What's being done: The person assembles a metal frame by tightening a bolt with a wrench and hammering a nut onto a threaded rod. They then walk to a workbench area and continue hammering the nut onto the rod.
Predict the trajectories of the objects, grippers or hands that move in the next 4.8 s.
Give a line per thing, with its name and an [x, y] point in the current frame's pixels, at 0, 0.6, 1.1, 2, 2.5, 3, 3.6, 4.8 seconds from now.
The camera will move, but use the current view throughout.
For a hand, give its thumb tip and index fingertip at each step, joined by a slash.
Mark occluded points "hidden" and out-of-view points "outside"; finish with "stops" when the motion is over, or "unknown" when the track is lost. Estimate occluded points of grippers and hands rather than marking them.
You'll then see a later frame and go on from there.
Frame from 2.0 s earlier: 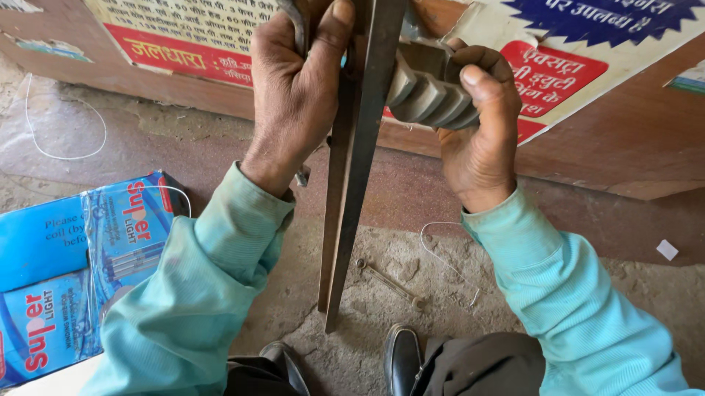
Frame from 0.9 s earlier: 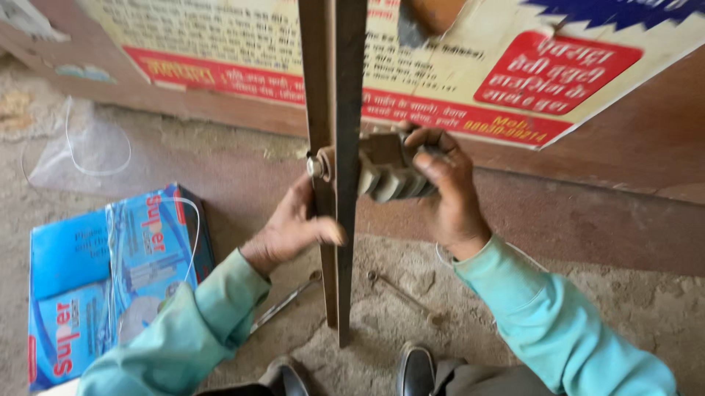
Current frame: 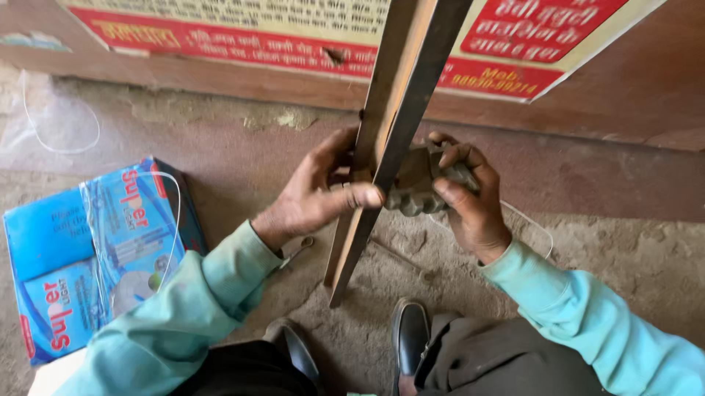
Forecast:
grey stepped winding former block: [421, 181] [414, 201] [407, 205] [406, 208] [402, 208] stops
threaded rod with hex nut: [344, 183] [342, 211] [350, 214] [343, 211] [343, 206] [343, 210] [347, 211] [352, 209]
brown cylindrical spacer bush: [359, 180] [355, 204] stops
left hand: [378, 193]/[369, 130] [354, 217]/[354, 187] [354, 219]/[354, 189] [347, 218]/[343, 206] [343, 214]/[343, 206] [348, 222]/[333, 214] [341, 208]/[336, 225] [346, 207]/[342, 228]
right hand: [442, 182]/[447, 165] [420, 194]/[412, 181] [393, 218]/[388, 200] [387, 222]/[388, 197] stops

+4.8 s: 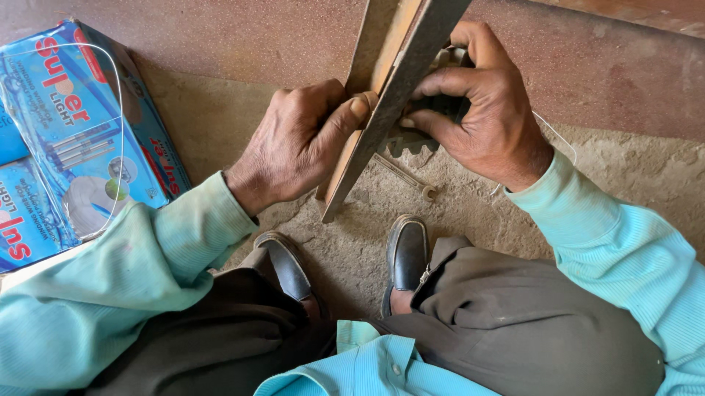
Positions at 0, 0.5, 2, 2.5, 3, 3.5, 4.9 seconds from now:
left hand: [353, 101]/[343, 133] [352, 98]/[340, 127] [351, 99]/[344, 118] [351, 106]/[327, 128] [347, 106]/[336, 128] [346, 91]/[339, 131] [348, 95]/[351, 124]

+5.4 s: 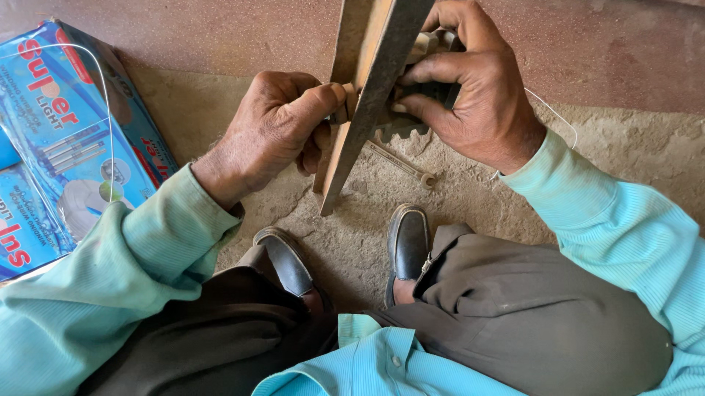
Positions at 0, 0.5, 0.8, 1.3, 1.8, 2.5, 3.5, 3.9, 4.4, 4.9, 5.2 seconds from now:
grey stepped winding former block: [418, 90] [419, 87] [421, 87] [429, 91] [442, 128] [448, 127] [452, 122] stops
threaded rod with hex nut: [337, 105] [333, 104] [332, 105] [321, 113] [293, 139] [314, 219] [423, 178] [482, 191] [497, 184] [528, 189] [544, 165]
brown cylindrical spacer bush: [348, 102] [343, 101] [339, 103] [315, 114] [284, 140] [314, 218] [427, 178] [503, 184] [513, 173] [548, 185] [565, 167]
left hand: [333, 89]/[344, 121] [334, 93]/[333, 120] [325, 93]/[330, 119] [291, 100]/[310, 120] [264, 132]/[283, 149] [319, 221]/[313, 216] [401, 220]/[397, 163] [464, 228]/[486, 167] [458, 206]/[496, 155] [509, 201]/[530, 168] [525, 182]/[539, 150]
right hand: [393, 111]/[400, 80] [396, 110]/[405, 84] [400, 105]/[410, 86] [427, 107]/[436, 91] [444, 144]/[450, 136] [462, 134]/[463, 122] [432, 214]/[414, 148] [494, 224]/[479, 158] [512, 227]/[488, 164] [529, 227]/[528, 163] [553, 201]/[550, 145]

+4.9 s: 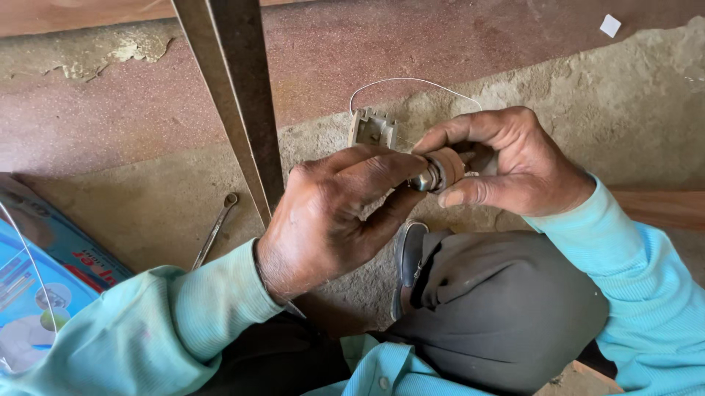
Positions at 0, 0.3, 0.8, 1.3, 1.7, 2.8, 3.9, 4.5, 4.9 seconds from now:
threaded rod with hex nut: [432, 176] [440, 151] [445, 131] [395, 171] [389, 185] [387, 180] [475, 150] [504, 137] [522, 152]
brown cylindrical spacer bush: [445, 168] [469, 143] [488, 122] [429, 173] [423, 172] hidden hidden hidden hidden
left hand: [418, 193]/[420, 163] [428, 171]/[428, 143] [421, 145]/[424, 123] [397, 173]/[395, 168] [389, 184]/[384, 181] [393, 180]/[380, 181] [462, 154]/[468, 138] [484, 153]/[505, 119] [524, 169]/[539, 132]
right hand: [450, 205]/[428, 154] [462, 175]/[442, 131] [476, 151]/[461, 116] [414, 185]/[416, 178] [416, 189]/[417, 164] [390, 186]/[389, 177] [495, 167]/[475, 150] [517, 147]/[523, 119] [510, 144]/[519, 125]

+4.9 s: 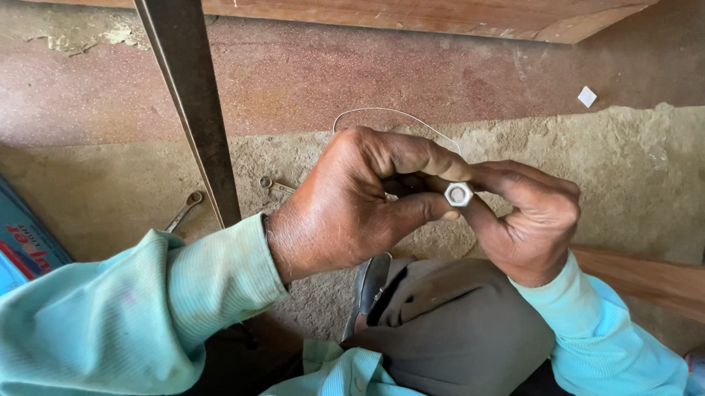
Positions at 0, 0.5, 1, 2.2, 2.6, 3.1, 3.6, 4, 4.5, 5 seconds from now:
threaded rod with hex nut: [459, 194] [457, 181] [459, 174] [457, 172] [458, 176] [470, 171] [444, 122] [473, 82] [400, 126] [375, 178]
left hand: [453, 209]/[469, 176] [443, 197]/[462, 165] [425, 175]/[438, 155] [416, 164]/[427, 155] [418, 172]/[429, 156] [437, 182]/[441, 159] [423, 150]/[421, 128] [381, 128]/[380, 90] [365, 272]/[364, 262] [369, 259]/[372, 258]
right hand: [456, 185]/[464, 168] [453, 186]/[472, 170] [473, 181]/[498, 165] [486, 183]/[520, 170] [482, 191]/[501, 178] [474, 184]/[498, 164] [443, 157]/[412, 156] [459, 101]/[434, 103] [393, 145]/[388, 150] [381, 191]/[380, 190]

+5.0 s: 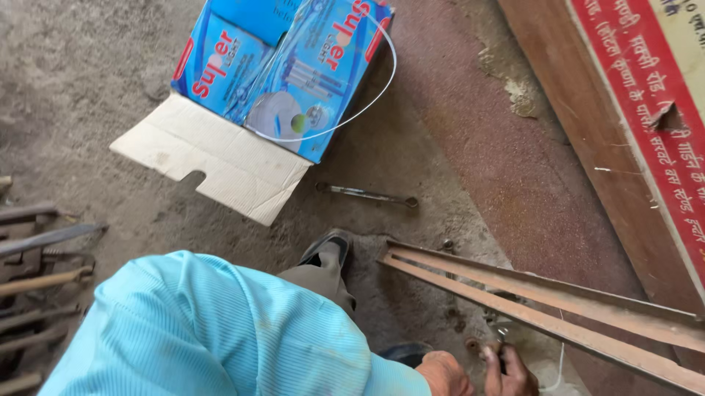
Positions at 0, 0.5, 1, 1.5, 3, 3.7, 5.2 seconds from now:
threaded rod with hex nut: [499, 341] outside outside outside hidden hidden outside
left hand: [449, 394]/[446, 390] outside outside outside outside outside outside
right hand: [491, 353]/[490, 349] outside outside outside unknown

